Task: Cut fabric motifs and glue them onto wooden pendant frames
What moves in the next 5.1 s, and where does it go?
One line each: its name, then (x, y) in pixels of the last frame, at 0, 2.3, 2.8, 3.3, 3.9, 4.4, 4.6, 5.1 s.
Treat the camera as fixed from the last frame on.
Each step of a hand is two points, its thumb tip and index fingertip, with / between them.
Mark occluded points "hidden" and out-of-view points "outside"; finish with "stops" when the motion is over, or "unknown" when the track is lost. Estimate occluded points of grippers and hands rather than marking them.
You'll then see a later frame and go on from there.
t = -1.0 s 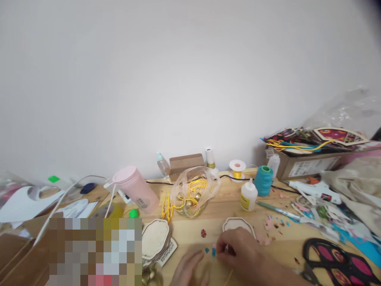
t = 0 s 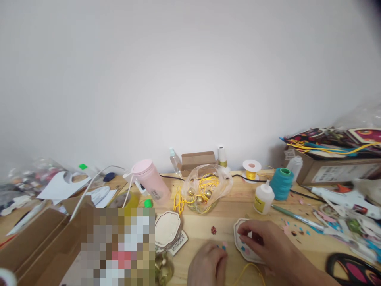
right hand: (243, 234)/(240, 240) (248, 235)/(243, 240) (247, 235)/(244, 241) (249, 228)/(245, 231) (244, 228)/(243, 229) (242, 235)/(242, 238) (239, 247)/(233, 251) (251, 247)/(242, 237)

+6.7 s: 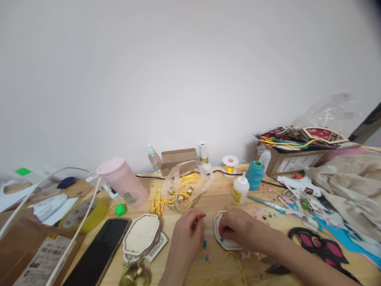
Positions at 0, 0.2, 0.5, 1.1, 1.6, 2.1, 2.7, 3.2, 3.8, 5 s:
left hand: (199, 219)/(207, 217) (199, 219)/(207, 217) (199, 219)/(207, 217) (200, 219)/(207, 218) (193, 214)/(199, 213) (195, 216)/(202, 214) (194, 216)/(201, 214) (192, 215)/(198, 214) (195, 217)/(200, 214) (196, 219)/(203, 216)
right hand: (228, 229)/(222, 236) (231, 225)/(225, 229) (230, 228)/(224, 233) (218, 240)/(217, 236) (217, 235)/(212, 241) (229, 232)/(223, 237) (224, 231)/(220, 236) (221, 227)/(214, 230) (229, 229)/(223, 235) (221, 230)/(222, 231)

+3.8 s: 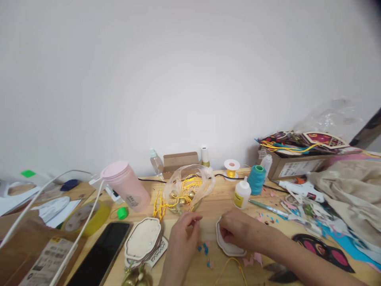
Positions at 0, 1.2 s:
right hand: (232, 234)/(226, 240) (223, 235)/(224, 236)

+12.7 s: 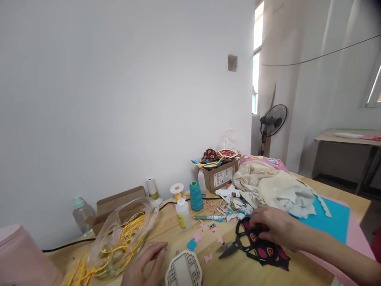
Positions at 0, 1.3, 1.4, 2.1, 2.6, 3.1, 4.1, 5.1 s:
black-handled scissors: (245, 241) (275, 197) (275, 196) (209, 221) (214, 224) (213, 229) (215, 223) (217, 220)
black fabric with red and gold circles: (264, 248) (262, 213) (261, 212) (197, 251) (196, 250) (193, 257) (203, 258) (201, 249)
right hand: (264, 232)/(254, 232) (265, 203)/(254, 190) (265, 201)/(254, 187) (198, 233)/(196, 218) (200, 231)/(200, 222) (200, 228)/(198, 227) (200, 232)/(202, 221) (203, 225)/(204, 214)

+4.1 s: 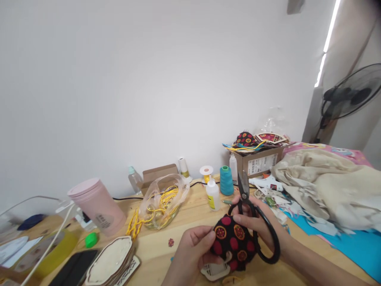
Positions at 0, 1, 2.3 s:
black fabric with red and gold circles: (234, 241) (232, 232) (236, 231)
left hand: (217, 232)/(225, 231) (212, 231)/(213, 216) (174, 208)/(172, 203)

